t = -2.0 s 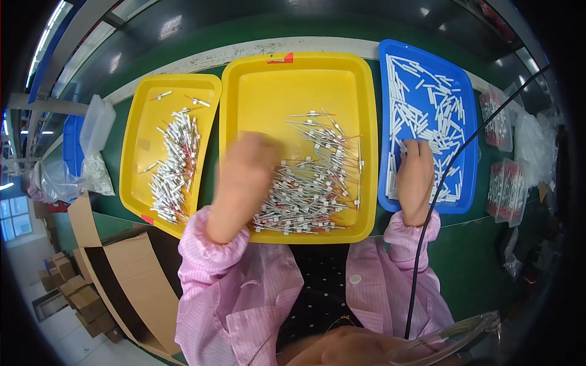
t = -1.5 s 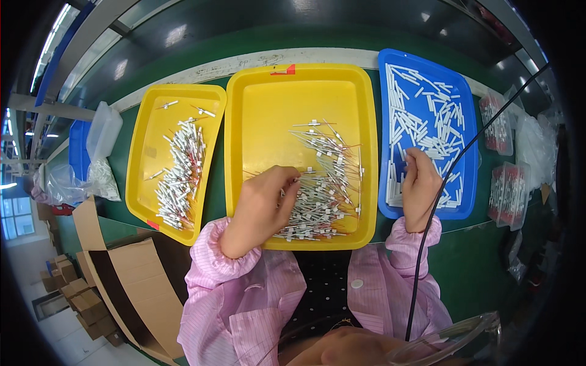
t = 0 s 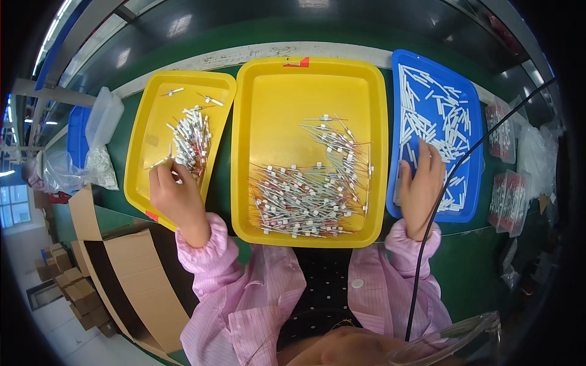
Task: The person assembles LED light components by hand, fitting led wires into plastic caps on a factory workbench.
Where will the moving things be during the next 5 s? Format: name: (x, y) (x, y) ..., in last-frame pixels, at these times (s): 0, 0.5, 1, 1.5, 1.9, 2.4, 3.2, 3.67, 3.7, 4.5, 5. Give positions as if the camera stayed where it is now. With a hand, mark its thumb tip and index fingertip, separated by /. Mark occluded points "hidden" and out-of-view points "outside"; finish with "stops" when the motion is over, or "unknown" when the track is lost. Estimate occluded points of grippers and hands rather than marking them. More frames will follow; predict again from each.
LED with thin wire leads: hidden hidden (312, 173) (318, 216) (316, 225) (319, 220) (264, 189) hidden hidden hidden hidden
white plastic sleeve: hidden hidden (366, 182) (350, 209) (332, 224) (329, 216) (270, 193) hidden hidden hidden hidden
LED with thin wire leads: hidden hidden hidden hidden hidden hidden hidden hidden hidden (303, 208) (322, 214)
white plastic sleeve: hidden hidden hidden hidden hidden hidden hidden hidden hidden (363, 193) (335, 219)
left hand: (176, 165)/(174, 160) (293, 180)/(297, 172) (299, 185)/(305, 171) (310, 220)/(314, 207) (315, 232)/(322, 192) (313, 222)/(325, 202) (263, 190)/(256, 186) (288, 178)/(285, 170) (302, 184)/(300, 176) (305, 211)/(305, 199) (314, 225)/(312, 218)
right hand: (407, 162)/(419, 145) (418, 162)/(419, 159) (371, 186)/(371, 175) (359, 209)/(355, 199) (344, 224)/(343, 220) (331, 219)/(332, 215) (353, 194)/(354, 181) (412, 169)/(413, 160) (410, 169)/(411, 162) (361, 193)/(364, 184) (341, 217)/(350, 210)

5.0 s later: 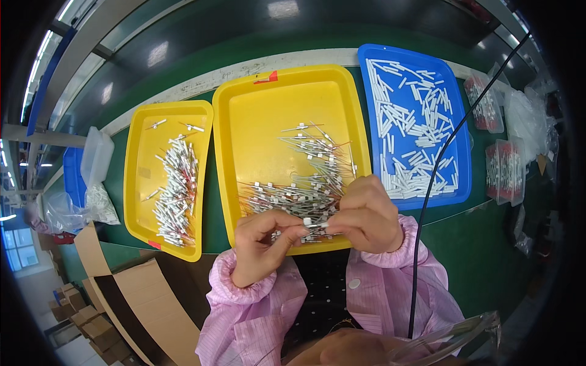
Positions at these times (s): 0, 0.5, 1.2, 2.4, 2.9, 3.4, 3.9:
LED with thin wire leads: (308, 221) (242, 202) hidden hidden hidden hidden hidden
white plastic sleeve: (321, 224) (250, 207) hidden hidden hidden hidden hidden
LED with thin wire leads: hidden hidden hidden (290, 237) (315, 250) (179, 205) hidden
white plastic sleeve: hidden hidden hidden (322, 228) (322, 247) (182, 202) hidden
left hand: (303, 233)/(300, 227) (247, 211)/(241, 211) (272, 196)/(272, 190) (288, 239)/(287, 227) (305, 247)/(307, 238) (181, 207)/(180, 203) (262, 197)/(262, 182)
right hand: (326, 221)/(333, 213) (338, 203)/(336, 181) (407, 157)/(407, 150) (332, 222)/(324, 217) (322, 250)/(320, 240) (378, 164)/(381, 153) (401, 162)/(396, 149)

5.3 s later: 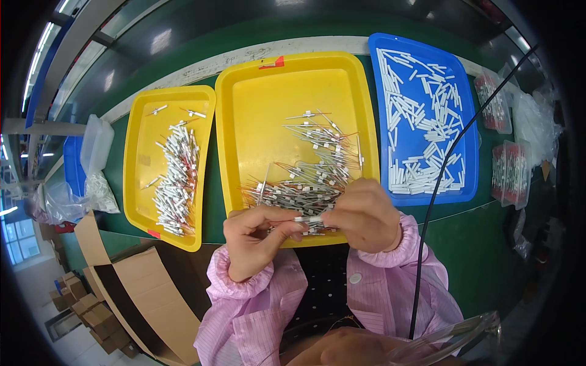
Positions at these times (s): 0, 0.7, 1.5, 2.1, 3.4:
LED with thin wire leads: hidden hidden (282, 183) (304, 209) hidden
left hand: (299, 229)/(296, 218) (155, 204)/(152, 201) (274, 195)/(278, 180) (300, 216)/(301, 201) (169, 204)/(163, 203)
right hand: (329, 212)/(327, 209) (407, 156)/(412, 139) (408, 151)/(409, 147) (371, 185)/(363, 181) (408, 181)/(412, 161)

